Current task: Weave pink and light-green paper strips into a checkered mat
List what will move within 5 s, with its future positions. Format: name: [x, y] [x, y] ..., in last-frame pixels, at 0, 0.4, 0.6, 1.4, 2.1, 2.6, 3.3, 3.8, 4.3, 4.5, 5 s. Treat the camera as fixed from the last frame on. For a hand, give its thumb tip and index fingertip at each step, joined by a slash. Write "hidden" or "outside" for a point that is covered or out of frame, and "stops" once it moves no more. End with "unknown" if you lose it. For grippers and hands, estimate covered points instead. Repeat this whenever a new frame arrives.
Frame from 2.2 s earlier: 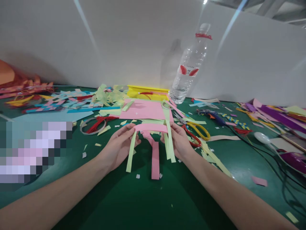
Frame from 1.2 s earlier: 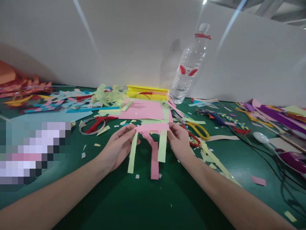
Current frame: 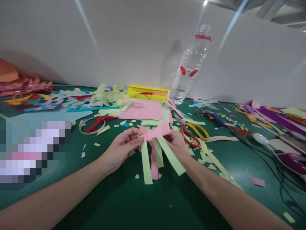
folded light-green paper strip: [146, 163] [150, 162] [149, 161] [146, 160] [146, 161] [145, 156] [146, 158] [146, 160] [142, 160] [142, 159] [141, 153]
folded light-green paper strip: [170, 155] [157, 159] [157, 161] [154, 156] [153, 157] [154, 154] [153, 157] [154, 158] [150, 158] [150, 157] [152, 150]
left hand: [145, 137]/[142, 138] [147, 139]/[143, 141] [146, 138]/[143, 140] [143, 140]/[139, 138] [141, 139]/[139, 139] [140, 138]/[137, 138] [141, 139]/[138, 139] [144, 142]/[144, 136] [145, 142]/[144, 151] [144, 140]/[143, 150] [141, 134]/[139, 139]
right hand: [154, 138]/[157, 140] [157, 138]/[156, 140] [153, 140]/[152, 145] [147, 144]/[144, 147] [145, 148]/[152, 157] [149, 142]/[146, 145] [149, 142]/[145, 149] [146, 146]/[159, 158] [146, 149]/[143, 150] [147, 147]/[143, 145] [151, 138]/[146, 141]

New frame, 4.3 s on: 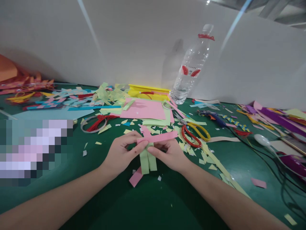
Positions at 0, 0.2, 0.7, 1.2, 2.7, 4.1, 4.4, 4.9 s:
folded pink paper strip: [158, 137] [158, 135] [156, 131] [143, 123] [146, 121] [144, 123] stops
folded light-green paper strip: [144, 160] [144, 159] [142, 152] [137, 145] [135, 137] [136, 139] stops
folded light-green paper strip: [152, 157] [152, 157] [153, 149] [174, 122] [173, 128] [163, 141] [161, 140] [160, 140]
left hand: [146, 141]/[146, 151] [145, 140]/[144, 150] [143, 133]/[141, 139] [136, 127]/[135, 132] [134, 124]/[133, 127] [135, 124]/[134, 129] stops
right hand: [147, 148]/[145, 149] [149, 146]/[145, 145] [152, 138]/[148, 140] [178, 117]/[174, 118] [178, 120]/[172, 124] [163, 130]/[163, 139] [160, 130]/[160, 139] [161, 130]/[160, 139]

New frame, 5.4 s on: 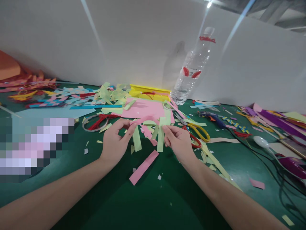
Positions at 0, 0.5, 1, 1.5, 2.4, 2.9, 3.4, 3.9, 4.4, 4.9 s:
folded pink paper strip: [146, 119] [149, 124] [150, 127] [152, 130] [148, 127] [148, 125] [148, 122] [145, 120] [149, 124] [156, 131]
folded light-green paper strip: [137, 139] [140, 142] [141, 144] [141, 146] [140, 143] [138, 141] [137, 140] [136, 139] [138, 142] [139, 151]
folded light-green paper strip: [161, 134] [162, 130] [161, 128] [163, 126] [162, 136] [152, 151] [162, 147] [176, 136] [187, 126] [181, 128]
left hand: [135, 124]/[133, 129] [139, 129]/[139, 133] [143, 133]/[143, 136] [143, 134]/[143, 137] [140, 130]/[140, 135] [139, 128]/[137, 135] [136, 127]/[135, 133] [135, 124]/[132, 130] [140, 126]/[137, 131] [144, 131]/[141, 135]
right hand: [163, 126]/[158, 131] [167, 123]/[164, 127] [166, 123]/[163, 128] [166, 125]/[164, 128] [165, 130]/[166, 141] [153, 147]/[154, 156] [162, 132]/[160, 142] [175, 122]/[177, 132] [187, 113]/[187, 120] unknown

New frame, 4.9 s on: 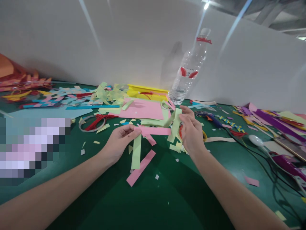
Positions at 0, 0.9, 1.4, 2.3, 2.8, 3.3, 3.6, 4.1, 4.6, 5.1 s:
folded pink paper strip: [153, 131] [156, 146] [160, 152] [161, 153] [161, 152] [157, 145] [151, 137] [146, 131] [148, 129] [145, 130]
folded light-green paper strip: [136, 151] [138, 162] [138, 166] [138, 167] [139, 166] [140, 162] [139, 155] [139, 149] [141, 148] [143, 152]
folded light-green paper strip: [178, 128] [170, 131] [166, 135] [167, 134] [166, 133] [168, 136] [167, 139] [165, 141] [157, 147] [153, 149]
left hand: [141, 131]/[138, 135] [151, 144]/[146, 149] [152, 147]/[148, 152] [152, 148]/[149, 155] [152, 146]/[147, 154] [150, 142]/[143, 149] [146, 136]/[139, 143] [140, 132]/[137, 139] [138, 133]/[138, 139] [141, 135]/[140, 137]

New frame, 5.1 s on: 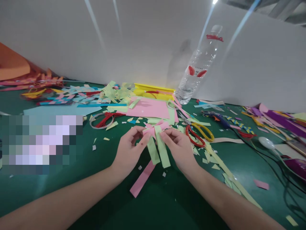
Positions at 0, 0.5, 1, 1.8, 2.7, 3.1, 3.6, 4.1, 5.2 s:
folded pink paper strip: [154, 129] [156, 124] [159, 127] [155, 129] [152, 136] [147, 136] [143, 136] [144, 138] [143, 134]
folded light-green paper strip: [153, 149] [147, 143] [149, 147] [144, 146] [136, 155] [124, 155] [127, 157] [128, 158] [130, 153]
folded light-green paper strip: [162, 147] [156, 141] [156, 143] [150, 146] [147, 154] [136, 155] [137, 154] [138, 157] [137, 151]
left hand: [151, 133]/[149, 135] [149, 125]/[149, 127] [152, 128]/[150, 135] [148, 128]/[147, 135] [147, 134]/[147, 133] [139, 133]/[140, 135] [137, 134]/[137, 134] [140, 135]/[141, 136] [138, 132]/[138, 134]
right hand: [159, 133]/[160, 139] [153, 129]/[153, 130] [158, 134]/[158, 134] [164, 129]/[162, 123] [153, 134]/[150, 134] [146, 134]/[143, 136] [145, 138]/[142, 136] [145, 141]/[142, 142] [145, 137]/[141, 137]

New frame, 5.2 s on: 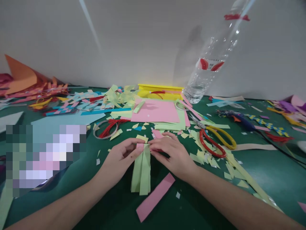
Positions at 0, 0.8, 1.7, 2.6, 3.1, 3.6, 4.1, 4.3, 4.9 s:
folded pink paper strip: [150, 146] [152, 152] [163, 149] [162, 149] [163, 148] [147, 126] [147, 125] [149, 127] [162, 145]
folded light-green paper strip: [136, 172] [138, 176] [151, 174] [147, 174] [149, 175] [143, 155] [139, 158] [139, 159] [144, 171]
folded light-green paper strip: [145, 169] [148, 176] [161, 171] [155, 174] [157, 172] [148, 153] [145, 153] [145, 154] [156, 170]
folded pink paper strip: [155, 197] [155, 197] [155, 197] [167, 202] [167, 191] [183, 156] [188, 133] [169, 137] [165, 133]
left hand: [144, 146]/[145, 146] [149, 152]/[147, 150] [161, 150]/[158, 147] [157, 150]/[154, 147] [158, 151]/[154, 148] [143, 134]/[140, 132] [140, 133]/[137, 130] [142, 134]/[138, 131] [156, 148]/[152, 145]
right hand: [153, 151]/[148, 151] [155, 156]/[151, 156] [167, 153]/[164, 153] outside/[173, 196] [163, 204]/[172, 186] [192, 140]/[192, 142] [193, 127]/[190, 131] [183, 138]/[181, 142] [175, 142]/[169, 130]

